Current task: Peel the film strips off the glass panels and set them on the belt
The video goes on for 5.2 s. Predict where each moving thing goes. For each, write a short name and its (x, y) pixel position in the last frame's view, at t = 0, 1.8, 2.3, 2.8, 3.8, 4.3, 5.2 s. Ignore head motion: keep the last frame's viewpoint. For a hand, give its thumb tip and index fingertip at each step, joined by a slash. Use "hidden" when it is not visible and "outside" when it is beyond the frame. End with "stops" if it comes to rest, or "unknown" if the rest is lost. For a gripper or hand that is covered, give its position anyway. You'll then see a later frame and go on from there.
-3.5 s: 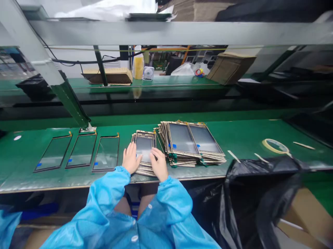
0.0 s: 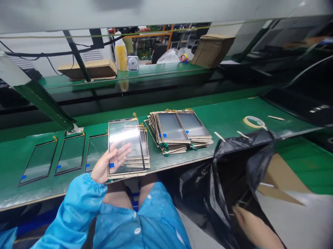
glass panel with black border: (125, 145) (96, 165) outside outside (1, 171) stops
glass panel with black border: hidden (137, 145) (137, 145) (137, 145) (137, 141) (128, 178) (117, 202)
left hand: (120, 148)/(121, 138) (91, 167)/(91, 157) outside (16, 153)/(16, 149) (131, 132)/(129, 126) (119, 177)/(125, 168) (118, 195)/(125, 191)

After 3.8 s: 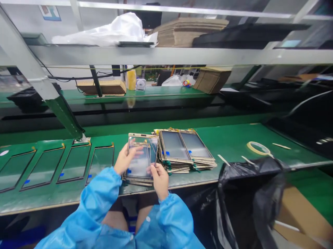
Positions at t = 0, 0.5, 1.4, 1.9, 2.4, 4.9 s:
glass panel with black border: (142, 156) (131, 192) (116, 216) (120, 201) (124, 162) outside
left hand: (136, 147)/(135, 141) (121, 191)/(127, 183) (119, 210)/(126, 207) (121, 186)/(128, 184) (122, 165)/(123, 156) outside
right hand: (152, 166)/(150, 165) (157, 159)/(149, 174) (147, 180)/(148, 185) (160, 183)/(158, 183) (240, 230)/(244, 243) unknown

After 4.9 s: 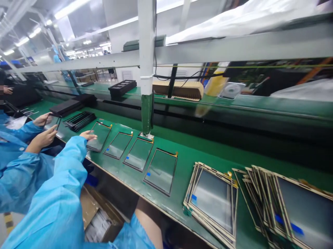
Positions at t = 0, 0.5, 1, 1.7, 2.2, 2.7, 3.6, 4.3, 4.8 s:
glass panel with black border: (99, 136) (110, 134) (106, 135) stops
glass panel with black border: (213, 199) (213, 199) (210, 190) (221, 199) (212, 166) (213, 185) outside outside (211, 241)
left hand: (95, 130)/(96, 131) (118, 129)/(118, 126) (207, 161)/(205, 156) (210, 178)/(206, 168) (205, 150)/(204, 148) unknown

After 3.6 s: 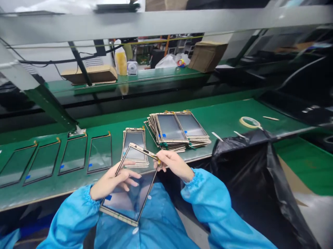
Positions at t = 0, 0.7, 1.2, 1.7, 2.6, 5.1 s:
glass panel with black border: (130, 185) (120, 207) (128, 178) (128, 148) (119, 145) outside
left hand: (131, 173)/(134, 165) (131, 191)/(134, 184) (129, 161)/(133, 156) (121, 148)/(124, 139) (120, 151)/(116, 138) outside
right hand: (157, 153)/(155, 162) (146, 164)/(147, 167) (176, 167)/(168, 163) unknown

